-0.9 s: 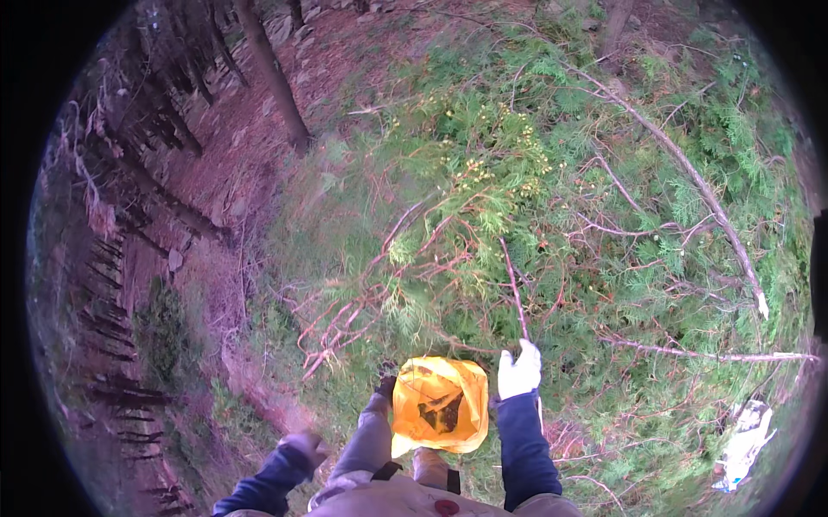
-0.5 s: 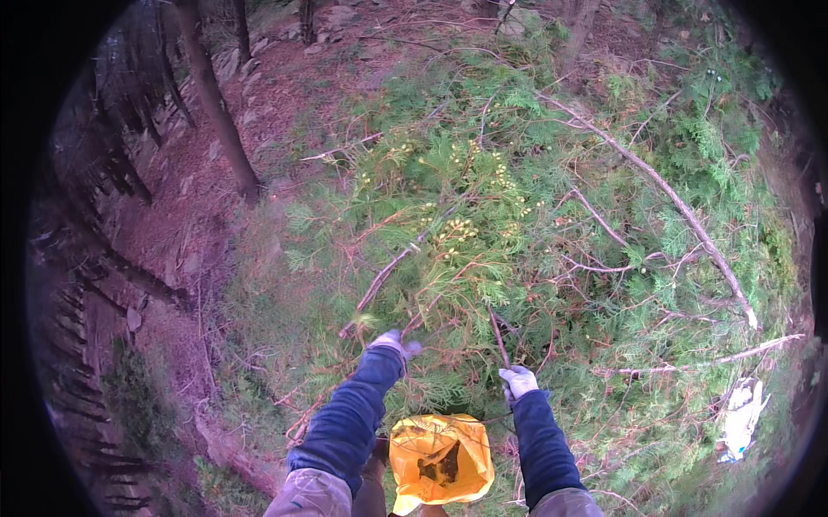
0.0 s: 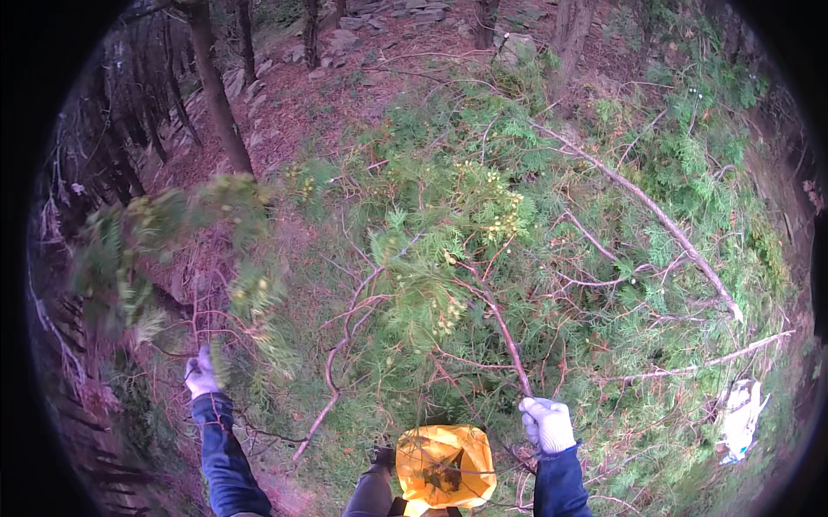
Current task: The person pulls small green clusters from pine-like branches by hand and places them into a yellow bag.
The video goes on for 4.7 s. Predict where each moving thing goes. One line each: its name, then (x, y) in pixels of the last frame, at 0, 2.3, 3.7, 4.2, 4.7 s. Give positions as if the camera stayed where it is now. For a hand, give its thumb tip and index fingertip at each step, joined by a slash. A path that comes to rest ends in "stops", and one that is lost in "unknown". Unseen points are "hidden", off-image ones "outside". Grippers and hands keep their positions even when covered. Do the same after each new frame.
conifer branch with straight reddish stem: (483, 292) (550, 316) hidden hidden hidden
large crooked conifer branch with green cones: (376, 274) (398, 345) (348, 369) (344, 356) (356, 372)
left hand: (207, 345)/(209, 351) (327, 385)/(310, 382) (80, 414)/(82, 413) (327, 455)/(322, 455) (358, 459)/(355, 464)
right hand: (529, 403)/(526, 409) (516, 396)/(528, 345) (399, 361)/(393, 361) (406, 396)/(405, 396) (382, 443)/(377, 443)

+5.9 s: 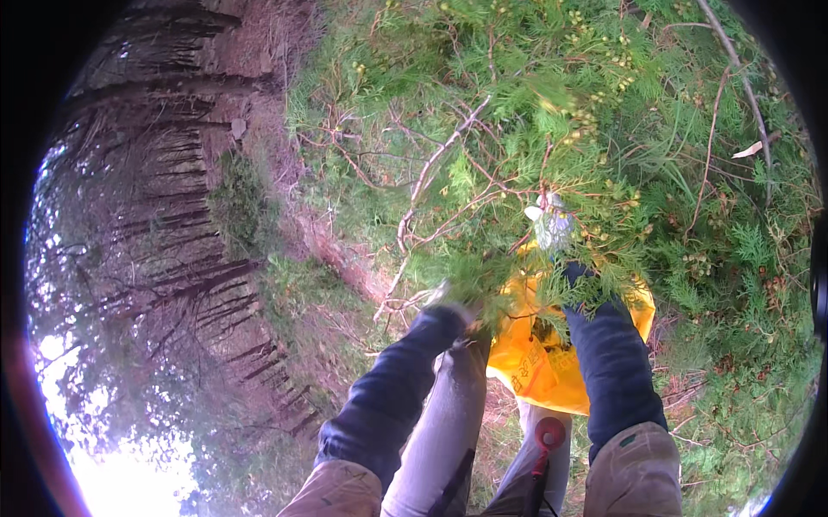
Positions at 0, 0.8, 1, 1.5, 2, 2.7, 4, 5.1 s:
large crooked conifer branch with green cones: (440, 174) (484, 143) (485, 140) (484, 130) (482, 133) (501, 124) (495, 127) (498, 119)
handful of small green cones: hidden hidden hidden hidden (498, 254) (515, 278) hidden hidden
left hand: (481, 302)/(471, 290) (520, 298)/(511, 287) (503, 283)/(497, 278) (570, 216)/(563, 209) (497, 219)/(503, 224) (523, 266)/(524, 259) (541, 222)/(534, 225) (506, 335)/(516, 348)
right hand: (539, 207)/(533, 203) (552, 230)/(546, 223) (556, 215)/(552, 209) (531, 244)/(530, 237) (586, 297)/(585, 287) (529, 264)/(524, 256) (575, 292)/(555, 286) (516, 365)/(503, 379)

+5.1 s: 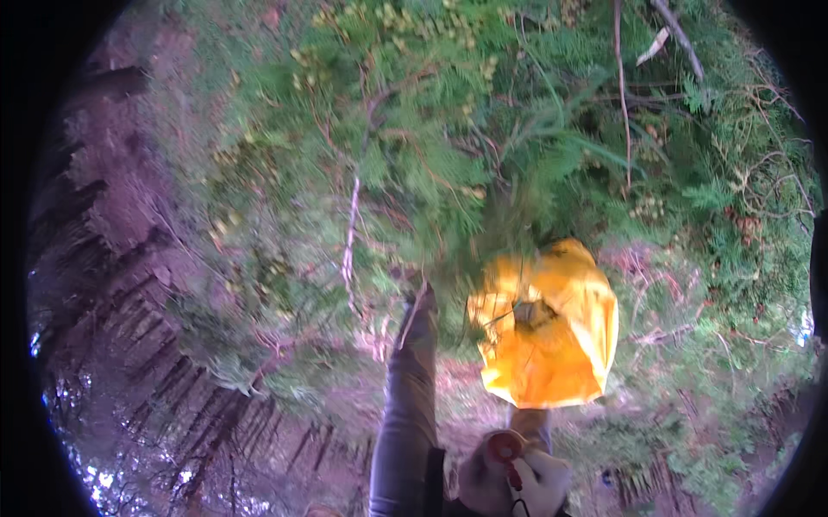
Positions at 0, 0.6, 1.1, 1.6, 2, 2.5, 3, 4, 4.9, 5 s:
large crooked conifer branch with green cones: (360, 194) (357, 181) (360, 186) (359, 195) (360, 193) (355, 197) (357, 194) (391, 220) (402, 221) (404, 209)
left hand: (489, 403)/(504, 403) (454, 191)/(453, 197) (498, 310)/(499, 297) (487, 294)/(470, 316) (451, 286)/(453, 280) (438, 311)/(450, 313) (429, 318)/(437, 316) (498, 443)/(491, 430) (512, 311)/(506, 306) (512, 323)/(503, 314)
right hand: (510, 423)/(508, 434) (518, 246)/(520, 235) (497, 288)/(497, 287) (468, 430)/(476, 434) (552, 334)/(554, 335) (493, 277)/(462, 289) (467, 298)/(475, 298) (500, 454)/(500, 456) (518, 306)/(507, 304) (516, 312)/(504, 311)

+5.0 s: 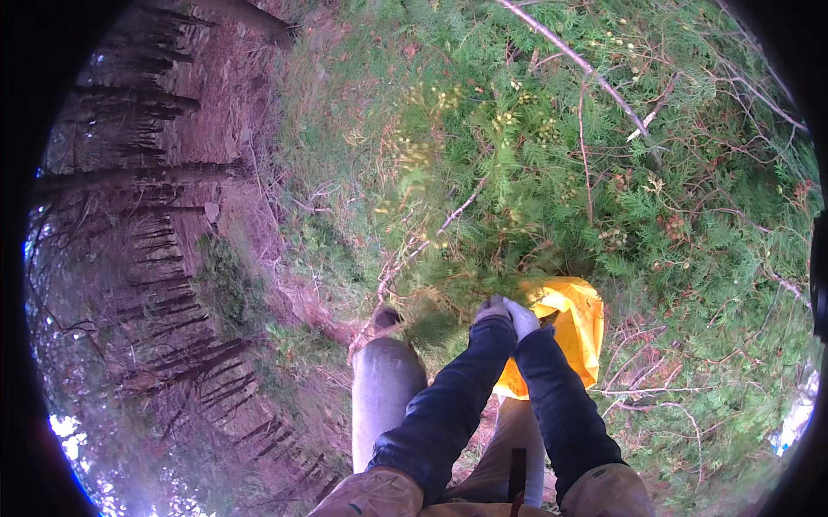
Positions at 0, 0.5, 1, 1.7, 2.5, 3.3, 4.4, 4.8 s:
large crooked conifer branch with green cones: (450, 220) (473, 201) (458, 219) (457, 212) (464, 213) (470, 211) (477, 211) (470, 215)
left hand: (502, 308)/(497, 302) (483, 300)/(486, 294) (513, 333)/(515, 340) (421, 244)/(416, 241) (448, 310)/(443, 311) (443, 163)/(429, 161) (464, 282)/(457, 278) (475, 291)/(469, 291)
right hand: (507, 300)/(498, 299) (471, 298)/(470, 307) (523, 323)/(537, 316) (448, 222)/(411, 227) (458, 252)/(426, 263) (487, 302)/(484, 304) (436, 284)/(436, 296) (445, 321)/(447, 331)

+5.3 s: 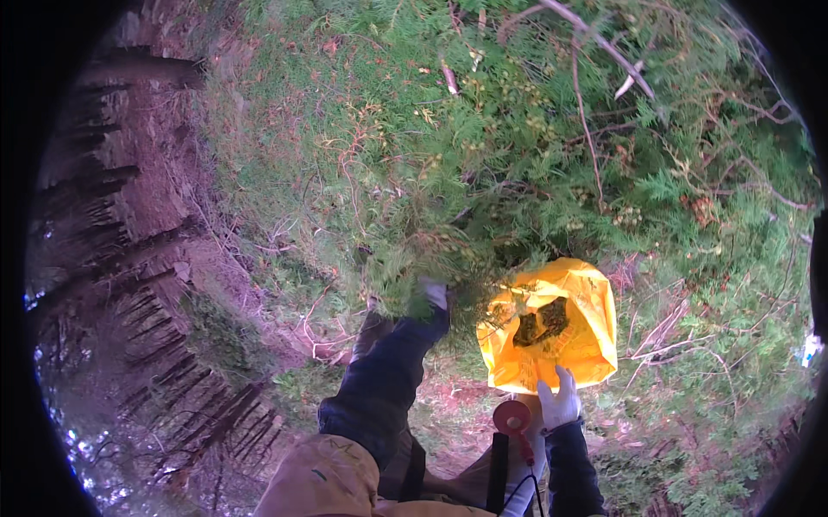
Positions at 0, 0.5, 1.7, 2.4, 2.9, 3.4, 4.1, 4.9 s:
large crooked conifer branch with green cones: (459, 213) (453, 220) (488, 216) (495, 211) (509, 228) (498, 220) (475, 193) (480, 222)
left hand: (446, 282)/(448, 274) (475, 276)/(473, 263) (495, 317)/(498, 301) (481, 285)/(485, 281) (511, 342)/(512, 335) (511, 255)/(502, 256) (479, 304)/(492, 300) (502, 314)/(498, 316)
right hand: (540, 387)/(558, 371) (570, 395)/(577, 384) (514, 274)/(517, 270) (495, 280)/(488, 283) (519, 340)/(508, 339) (512, 250)/(503, 251) (493, 306)/(488, 306) (551, 254)/(527, 257)

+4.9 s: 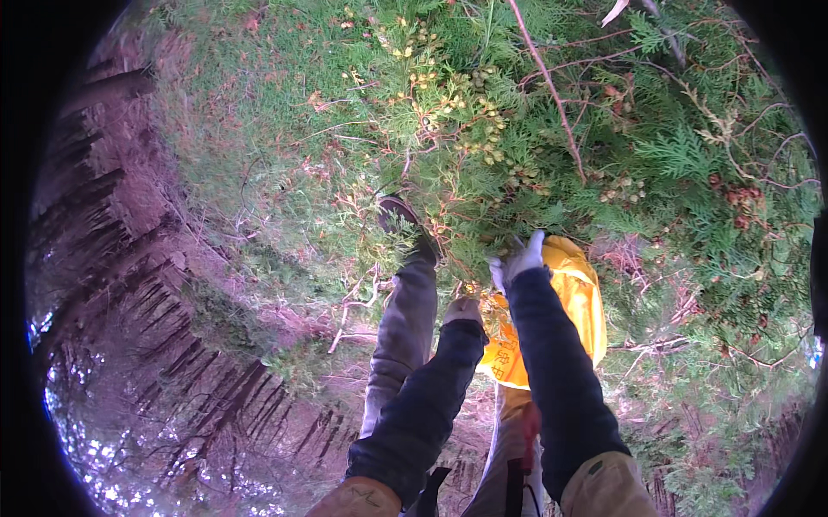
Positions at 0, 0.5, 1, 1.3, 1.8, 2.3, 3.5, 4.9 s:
large crooked conifer branch with green cones: (440, 194) (450, 171) (439, 178) (446, 178) (444, 175) (444, 175) (421, 165) (435, 181)
left hand: (473, 301)/(471, 301) (483, 248)/(491, 259) (457, 177)/(489, 196) (494, 286)/(490, 297) (540, 346)/(527, 349) (452, 227)/(427, 219) (454, 265)/(461, 259) (464, 261)/(447, 240)
right hand: (528, 232)/(499, 235) (514, 377)/(525, 381) (544, 215)/(498, 223) (483, 300)/(481, 304) (547, 357)/(548, 355) (527, 233)/(530, 221) (465, 207)/(459, 221) (468, 220)/(469, 231)

